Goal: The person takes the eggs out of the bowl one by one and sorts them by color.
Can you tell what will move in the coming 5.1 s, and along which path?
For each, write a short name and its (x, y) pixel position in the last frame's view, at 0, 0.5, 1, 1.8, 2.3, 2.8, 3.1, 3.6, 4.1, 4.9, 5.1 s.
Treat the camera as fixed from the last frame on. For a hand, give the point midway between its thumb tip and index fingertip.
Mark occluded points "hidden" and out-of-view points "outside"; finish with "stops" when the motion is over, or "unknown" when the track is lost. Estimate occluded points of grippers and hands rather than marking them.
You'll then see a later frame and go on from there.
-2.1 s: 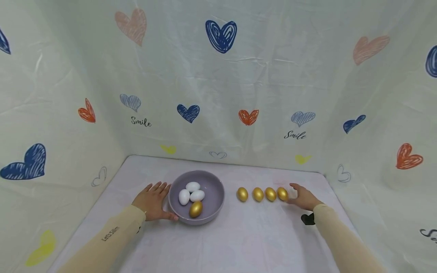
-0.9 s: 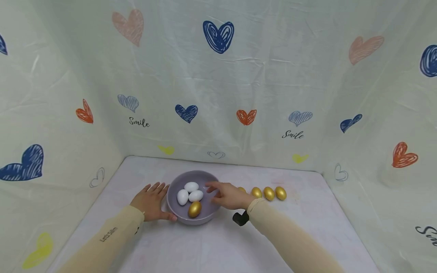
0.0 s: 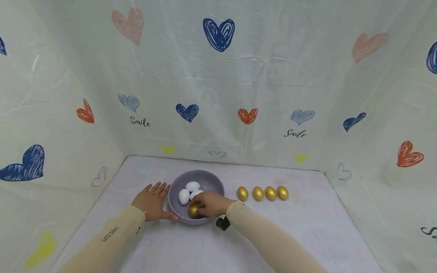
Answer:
golden egg: (195, 209) (194, 211) (195, 211) (194, 206) (203, 193) (226, 193) (241, 192) (264, 189) (284, 186) (296, 189) (295, 191)
right hand: (189, 213) (190, 212) (190, 213) (189, 207) (199, 196) (222, 194) (238, 194) (261, 191) (282, 187) (294, 191) (294, 193)

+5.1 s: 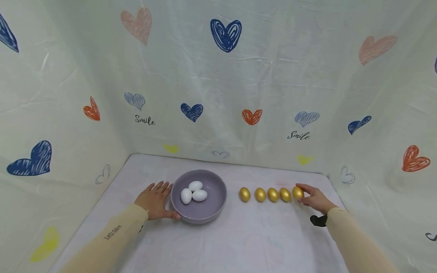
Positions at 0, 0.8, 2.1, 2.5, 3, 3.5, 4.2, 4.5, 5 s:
white egg: (199, 196) (199, 196) (199, 196) (199, 196) (199, 196) (199, 196) (199, 196) (201, 202) (201, 208)
right hand: (297, 195) (295, 199) (300, 199) (298, 190) (255, 180) (212, 189) (198, 199) (198, 203) (195, 210)

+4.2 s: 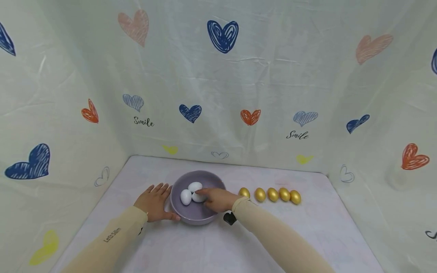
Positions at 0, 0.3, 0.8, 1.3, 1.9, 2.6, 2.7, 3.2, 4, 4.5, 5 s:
white egg: (199, 197) (201, 203) (200, 209) (200, 209) (200, 209) (200, 207) (200, 207) (200, 203) (230, 189) (241, 204) (241, 210)
right hand: (198, 200) (198, 204) (195, 211) (194, 213) (194, 213) (194, 212) (194, 211) (194, 206) (226, 190) (238, 206) (237, 211)

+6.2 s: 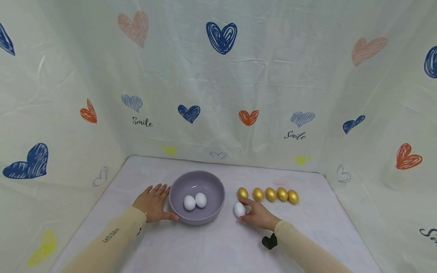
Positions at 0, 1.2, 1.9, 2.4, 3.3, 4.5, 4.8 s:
white egg: (201, 200) (201, 200) (201, 200) (201, 203) (200, 204) (204, 196) (209, 196)
right hand: (237, 211) (221, 194) (197, 198) (195, 207) (195, 208) (198, 198) (204, 198)

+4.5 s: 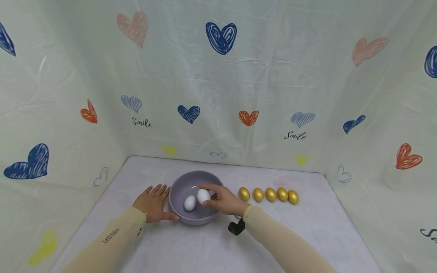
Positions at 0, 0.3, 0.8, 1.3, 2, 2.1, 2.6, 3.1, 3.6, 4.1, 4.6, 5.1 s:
white egg: (203, 196) (209, 196) (230, 196) (251, 198) (256, 207) stops
right hand: (198, 197) (204, 198) (226, 197) (248, 199) (253, 207) (252, 208) (252, 210) (251, 210) (251, 210) (252, 210) (255, 211) (253, 202)

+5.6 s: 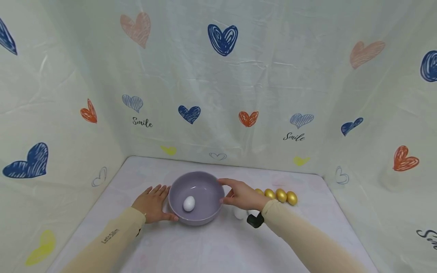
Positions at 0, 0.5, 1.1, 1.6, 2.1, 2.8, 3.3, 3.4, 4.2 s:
white egg: (189, 204) (189, 204) (188, 205) (190, 213) (190, 212) (191, 209) (192, 202) (194, 200) (223, 193)
right hand: (216, 193) (194, 197) (187, 207) (184, 216) (185, 216) (185, 212) (187, 205) (188, 203) (219, 196)

